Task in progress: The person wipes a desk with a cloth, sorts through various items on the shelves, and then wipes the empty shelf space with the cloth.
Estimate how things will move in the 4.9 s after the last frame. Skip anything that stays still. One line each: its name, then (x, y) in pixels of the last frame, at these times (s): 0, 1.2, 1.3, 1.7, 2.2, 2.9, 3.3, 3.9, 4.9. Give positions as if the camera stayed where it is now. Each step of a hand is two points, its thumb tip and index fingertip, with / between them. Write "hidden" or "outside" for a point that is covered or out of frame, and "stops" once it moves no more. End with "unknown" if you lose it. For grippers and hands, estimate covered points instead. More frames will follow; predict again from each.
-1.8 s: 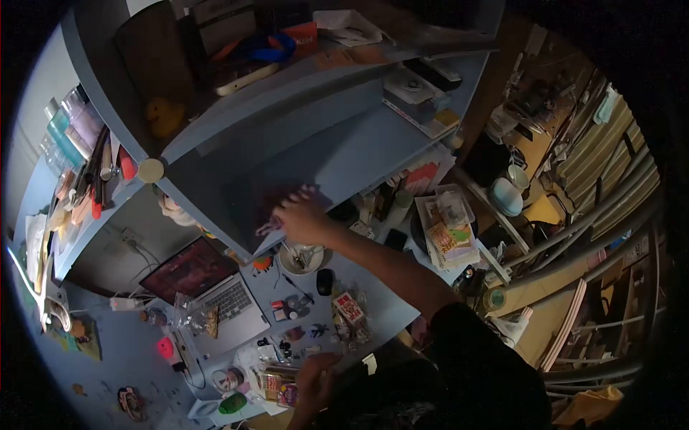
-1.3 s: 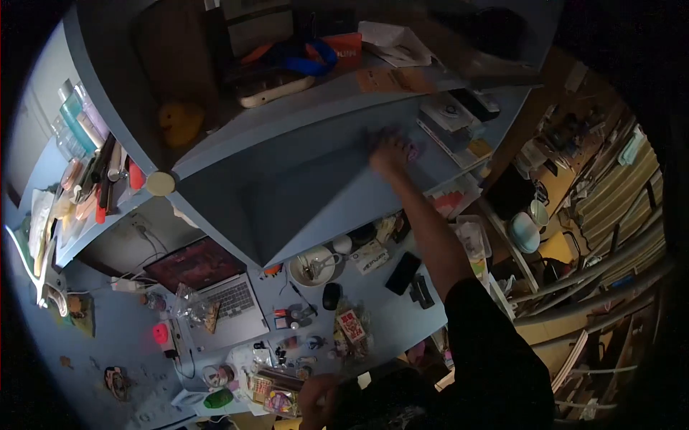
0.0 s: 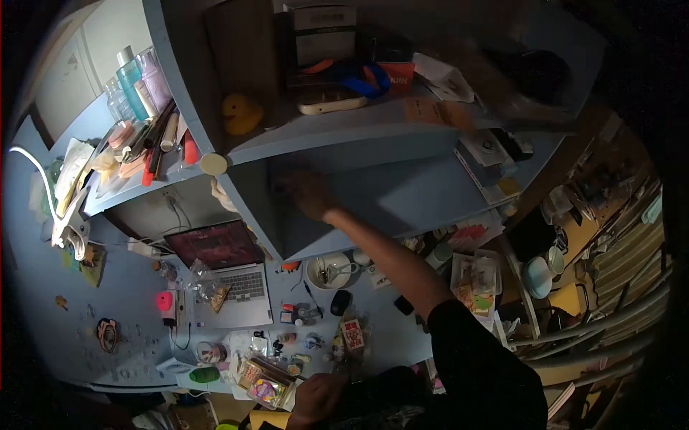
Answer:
purple cleaning cloth: (286, 177) hidden hidden (360, 147) (284, 167) (397, 182) (421, 164) (297, 218) (341, 344)
left hand: (339, 388)/(342, 379) (372, 366)/(380, 353) (366, 372)/(372, 358) (342, 395)/(347, 381) (327, 408)/(330, 394) (331, 399)/(334, 386) (333, 393)/(334, 380) (342, 403)/(343, 391) (308, 360)/(305, 350)
right hand: (289, 185)/(279, 174) (427, 148)/(434, 150) (419, 138)/(423, 133) (353, 150)/(355, 133) (277, 174)/(273, 156) (397, 185)/(400, 164) (400, 175)/(407, 159) (297, 244)/(287, 229) (370, 307)/(343, 319)

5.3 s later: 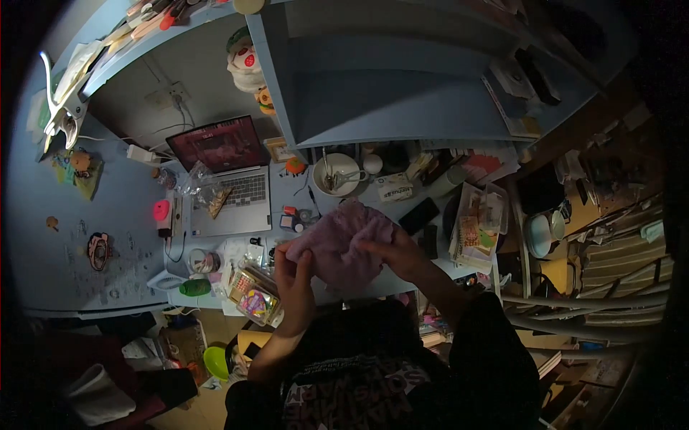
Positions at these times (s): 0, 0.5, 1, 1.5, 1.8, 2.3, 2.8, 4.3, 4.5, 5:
purple cleaning cloth: (342, 243) (354, 241) (349, 248) (347, 249) (422, 281) (376, 254) (370, 204) (328, 100) (390, 120) (470, 93)
left hand: (305, 253)/(301, 242) (328, 256)/(323, 237) (332, 253)/(329, 245) (331, 245)/(322, 218) (345, 273)/(354, 256) (340, 234)/(356, 230) (349, 201)/(341, 186) (371, 271)/(381, 261) (376, 285)/(382, 276) (348, 284)/(355, 278)
right hand: (365, 241)/(356, 218) (383, 236)/(376, 214) (380, 227)/(365, 219) (369, 240)/(363, 224) (413, 252)/(417, 222) (390, 231)/(382, 223) (439, 205)/(443, 174) (315, 132)/(309, 116) (377, 144)/(371, 121) (441, 95)/(461, 83)

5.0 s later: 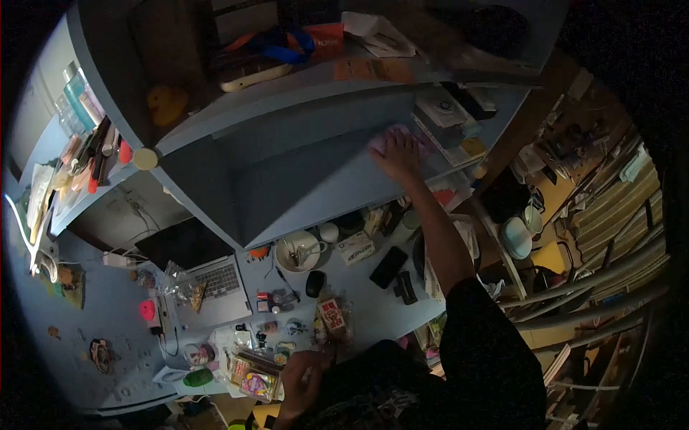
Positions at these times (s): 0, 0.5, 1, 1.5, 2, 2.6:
right hand: (372, 152)/(390, 131) (388, 151)/(401, 136) (379, 96)/(384, 88) (244, 144)/(244, 127) (323, 109)/(326, 96) (378, 97)/(383, 92)

